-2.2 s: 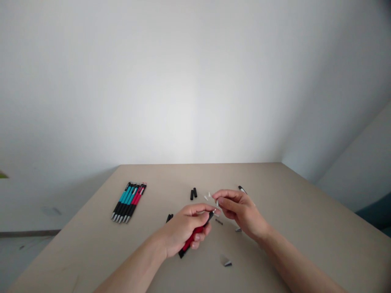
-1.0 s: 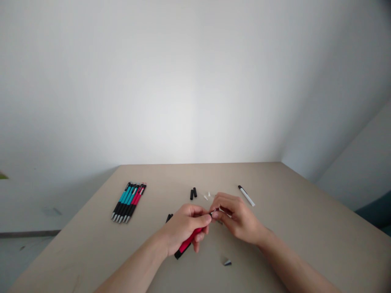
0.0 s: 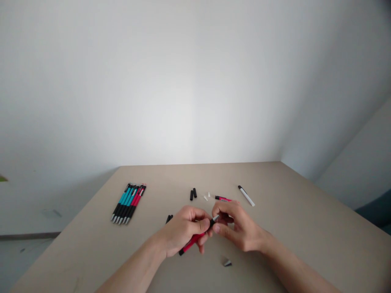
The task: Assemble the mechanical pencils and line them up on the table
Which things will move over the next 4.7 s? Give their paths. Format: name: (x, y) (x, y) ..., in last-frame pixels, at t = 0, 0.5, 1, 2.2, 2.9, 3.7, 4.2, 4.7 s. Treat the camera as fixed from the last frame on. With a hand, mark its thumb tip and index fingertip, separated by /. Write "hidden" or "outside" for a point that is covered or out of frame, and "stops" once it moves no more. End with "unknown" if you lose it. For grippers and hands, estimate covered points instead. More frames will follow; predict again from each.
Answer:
red mechanical pencil with black grip: (197, 237) (195, 243) (199, 222) (202, 219) (219, 206) (197, 196) (205, 208) (205, 210)
small white plastic insert: hidden (215, 214) (215, 214) (215, 214) (215, 214) (215, 215) (223, 193) (221, 195)
left hand: (215, 223)/(211, 234) (218, 231)/(211, 234) (211, 223)/(204, 225) (200, 203)/(203, 208) (210, 211)/(214, 220) (200, 204)/(203, 205) (202, 212)/(206, 219) (201, 214)/(207, 221)
right hand: (212, 228)/(219, 226) (211, 224)/(231, 232) (209, 212)/(227, 225) (206, 235)/(194, 226) (230, 195)/(221, 201) (217, 214)/(217, 216) (226, 190)/(224, 191) (225, 195)/(222, 200)

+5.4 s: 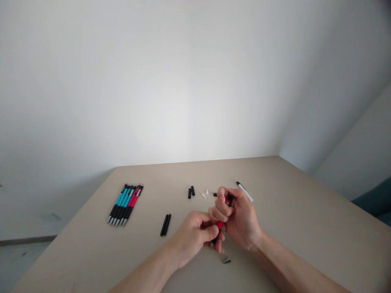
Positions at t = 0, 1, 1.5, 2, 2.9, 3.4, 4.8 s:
red mechanical pencil with black grip: (221, 224) (215, 215) (208, 209) (207, 206) (209, 205) (213, 209) (228, 226)
small white plastic insert: hidden hidden hidden hidden (229, 188) (229, 189) (236, 193)
left hand: (224, 230)/(220, 236) (215, 223)/(217, 228) (208, 209)/(213, 214) (204, 207)/(209, 211) (205, 211)/(210, 214) (212, 214)/(212, 221) (232, 236)/(227, 237)
right hand: (227, 189)/(226, 203) (239, 173)/(230, 177) (224, 188)/(218, 189) (228, 191)/(226, 193) (235, 186)/(226, 187) (231, 185)/(220, 191) (233, 189)/(235, 197)

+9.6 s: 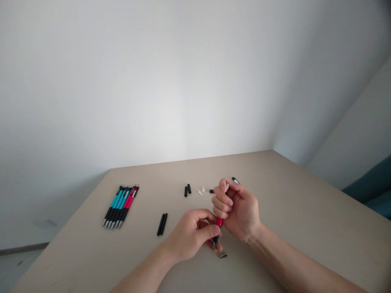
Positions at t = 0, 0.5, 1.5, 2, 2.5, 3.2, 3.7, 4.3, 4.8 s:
red mechanical pencil with black grip: (220, 221) (219, 221) (221, 220) (221, 221) (220, 221) (221, 221) (222, 222) (217, 214) (212, 209)
left hand: (225, 230)/(219, 232) (224, 229)/(218, 232) (226, 228)/(220, 232) (226, 230)/(220, 233) (227, 229)/(221, 237) (227, 230)/(222, 238) (227, 231)/(221, 240) (222, 225)/(221, 231) (216, 217)/(219, 225)
right hand: (227, 183)/(228, 193) (226, 184)/(231, 194) (231, 181)/(234, 192) (228, 187)/(230, 189) (227, 183)/(226, 187) (225, 185)/(226, 186) (223, 188)/(225, 184) (227, 172)/(222, 179) (224, 174)/(219, 179)

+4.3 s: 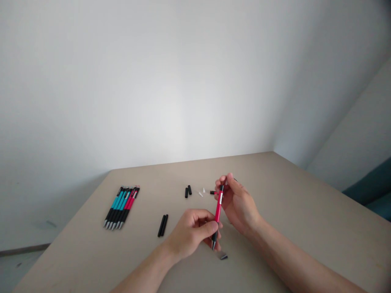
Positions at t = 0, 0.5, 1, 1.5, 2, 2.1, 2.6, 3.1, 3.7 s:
red mechanical pencil with black grip: (218, 215) (212, 210) (155, 184) (146, 196) (140, 196) (140, 196) (138, 200) (136, 200) (132, 205)
left hand: (222, 226)/(222, 233) (216, 219)/(219, 226) (156, 191)/(155, 195) (150, 199)/(143, 208) (139, 201)/(134, 203) (142, 198)/(135, 203) (138, 202)/(135, 204) (135, 202)/(132, 204) (167, 192)/(165, 201)
right hand: (228, 174)/(222, 181) (225, 175)/(220, 181) (225, 175)/(219, 182) (223, 176)/(218, 184) (221, 178)/(217, 186) (220, 178)/(217, 186) (221, 177)/(215, 182) (225, 170)/(224, 176) (243, 176)/(245, 177)

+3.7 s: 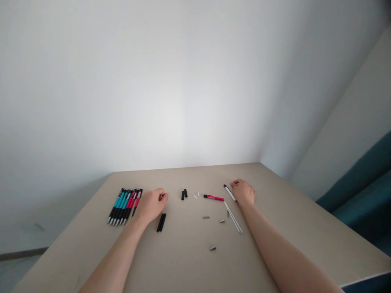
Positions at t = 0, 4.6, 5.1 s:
right hand: (233, 183)/(234, 183) (267, 229)/(266, 220) (293, 240)/(286, 232)

